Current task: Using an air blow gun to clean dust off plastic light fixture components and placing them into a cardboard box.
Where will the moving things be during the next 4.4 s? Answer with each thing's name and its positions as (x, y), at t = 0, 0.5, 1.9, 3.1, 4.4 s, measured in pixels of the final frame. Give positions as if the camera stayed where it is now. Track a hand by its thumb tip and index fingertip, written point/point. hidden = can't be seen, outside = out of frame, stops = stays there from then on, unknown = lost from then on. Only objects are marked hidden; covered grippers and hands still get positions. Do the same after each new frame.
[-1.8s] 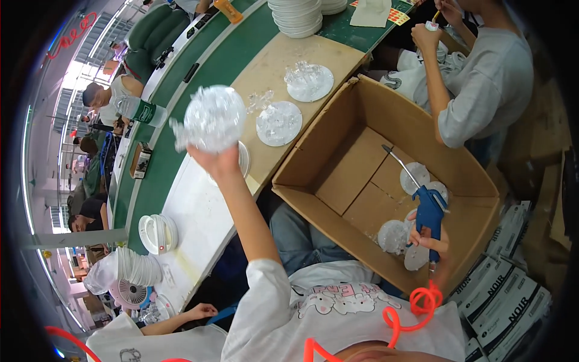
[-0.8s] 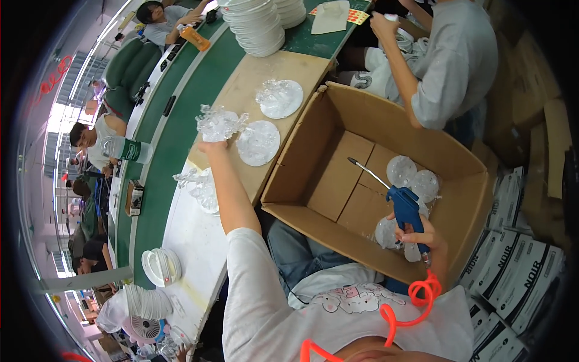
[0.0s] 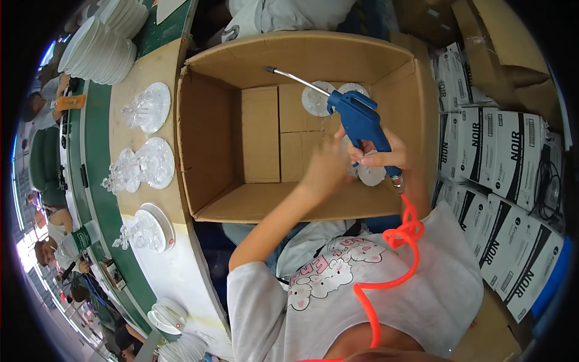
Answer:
blue air blow gun with orange hose: (360, 120) (364, 121) (302, 165) (308, 164) (313, 162)
clear plastic light fixture component: (371, 172) (376, 174) (261, 129) (237, 140) (240, 142)
left hand: (349, 168)/(344, 143) (382, 166)/(387, 146) (254, 122)/(249, 117) (218, 146)/(233, 124) (220, 148)/(234, 127)
right hand: (366, 164)/(339, 136) (370, 164)/(344, 134) (316, 186)/(314, 172) (322, 183)/(313, 170) (326, 182)/(316, 169)

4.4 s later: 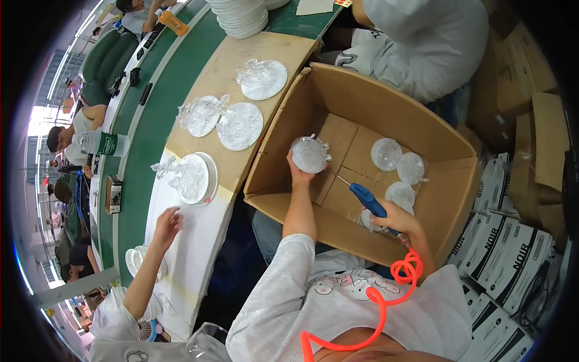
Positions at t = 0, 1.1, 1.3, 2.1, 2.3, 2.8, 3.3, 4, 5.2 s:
blue air blow gun with orange hose: (368, 200) (365, 202) (361, 205) (376, 195) (372, 195) (363, 204) (420, 183) (416, 186) (426, 181)
clear plastic light fixture component: (310, 154) (304, 154) (305, 153) (308, 154) (306, 154) (310, 154) (270, 152) (184, 184) (196, 182)
left hand: (289, 149)/(308, 139) (286, 151)/(300, 139) (286, 150)/(301, 138) (284, 152)/(303, 140) (283, 153)/(302, 139) (287, 150)/(308, 138) (242, 158)/(265, 128) (156, 294)/(158, 283) (415, 234)/(422, 218)
right hand: (372, 221)/(367, 207) (369, 221)/(365, 208) (368, 223)/(363, 209) (378, 215)/(373, 201) (376, 217)/(371, 202) (368, 227)/(362, 210) (422, 219)/(405, 190) (418, 222)/(400, 195) (421, 213)/(408, 186)

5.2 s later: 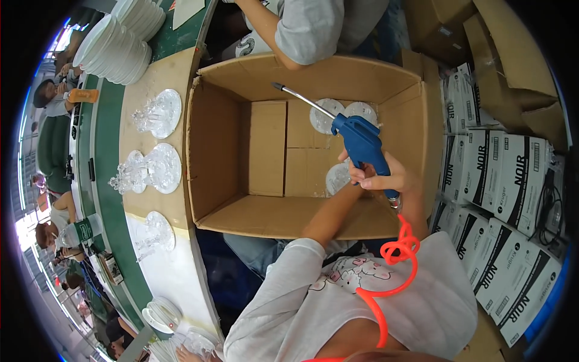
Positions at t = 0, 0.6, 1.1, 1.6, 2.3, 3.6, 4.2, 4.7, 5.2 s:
blue air blow gun with orange hose: (362, 143) (366, 152) (314, 177) (314, 170) (317, 171) (310, 181) (311, 177) (311, 182) (310, 183)
clear plastic light fixture component: hidden (338, 180) (260, 137) (249, 142) (256, 147) (243, 150) (243, 151) stops
left hand: (389, 189)/(393, 168) (344, 172)/(348, 149) (246, 131)/(246, 123) (276, 151)/(251, 123) (276, 155)/(258, 129) (230, 143)/(252, 129) (228, 145)/(247, 131) (225, 151)/(244, 135) (225, 152)/(243, 135)
right hand: (367, 186)/(343, 157) (372, 196)/(346, 165) (325, 206)/(312, 189) (326, 197)/(317, 179) (328, 194)/(322, 178) (320, 207)/(312, 187) (322, 202)/(316, 185) (322, 204)/(316, 185) (321, 210)/(314, 190)

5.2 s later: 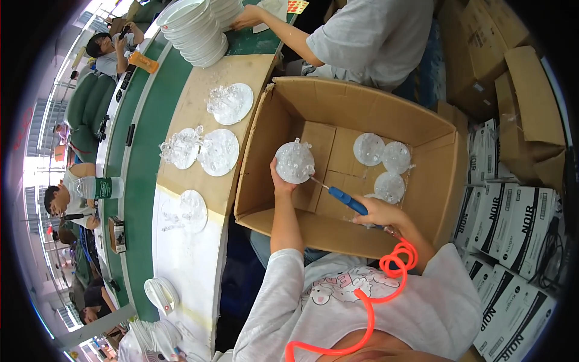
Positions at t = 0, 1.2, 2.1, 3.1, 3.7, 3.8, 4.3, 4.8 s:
blue air blow gun with orange hose: (348, 201) (352, 194) (345, 203) (349, 199) (351, 196) (351, 194) (390, 173) (383, 177)
clear plastic light fixture component: (295, 162) (290, 164) (292, 162) (293, 164) (294, 162) (291, 164) (267, 178) (178, 207)
right hand: (354, 226)/(350, 209) (358, 216)/(352, 201) (353, 229)/(345, 209) (357, 221)/(352, 205) (358, 218)/(352, 200) (358, 218)/(352, 200) (391, 201)/(378, 180) (385, 205)/(372, 186)

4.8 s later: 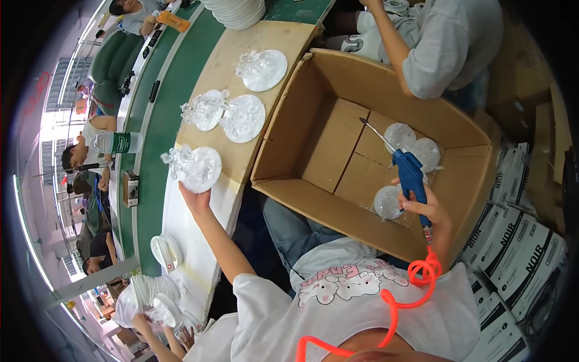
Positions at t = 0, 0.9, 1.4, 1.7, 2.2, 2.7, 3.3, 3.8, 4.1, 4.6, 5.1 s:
blue air blow gun with orange hose: (411, 176) (402, 176) (406, 172) (420, 167) (415, 173) (379, 166) (395, 162) (393, 162) (400, 171) (364, 190) (374, 186)
clear plastic light fixture component: (389, 203) (389, 203) (389, 203) (389, 203) (381, 189) (388, 162) (378, 182) (373, 163) (329, 129) (332, 143) (323, 145)
left hand: (182, 174)/(188, 161) (153, 213)/(160, 192) (264, 137)/(274, 147) (387, 199)/(379, 185) (374, 187)/(366, 186) (360, 161)/(360, 169) (330, 152)/(337, 155) (337, 143)/(359, 150) (301, 117)/(323, 114) (309, 129)/(328, 130) (303, 133)/(320, 133)
right hand: (407, 206)/(397, 182) (399, 205)/(390, 182) (402, 203)/(395, 178) (413, 199)/(409, 172) (405, 200)/(403, 176) (377, 192)/(389, 169) (382, 182)/(386, 166) (378, 187)/(383, 163) (390, 196)/(386, 176) (365, 213)/(365, 204) (375, 211)/(371, 195)

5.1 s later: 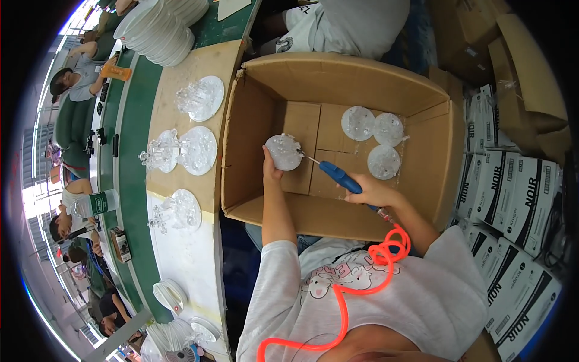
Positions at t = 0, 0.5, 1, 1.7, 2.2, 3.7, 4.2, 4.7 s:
blue air blow gun with orange hose: (340, 177) (347, 175) (346, 171) (337, 182) (351, 168) (350, 173) (362, 171) (351, 178)
clear plastic light fixture component: (283, 152) (277, 150) (280, 149) (283, 150) (280, 150) (279, 142) (209, 247) (191, 258)
left hand: (262, 146)/(280, 140) (255, 149)/(268, 140) (256, 146)/(272, 139) (261, 145)/(278, 138) (256, 148)/(271, 138) (253, 139)/(271, 130) (195, 262)/(197, 244) (178, 285)/(177, 276)
right hand: (348, 201)/(341, 187) (355, 198)/(347, 186) (354, 194)/(348, 182) (347, 204)/(340, 189) (358, 193)/(348, 179) (358, 201)/(343, 185) (370, 202)/(349, 181) (356, 206)/(342, 190)

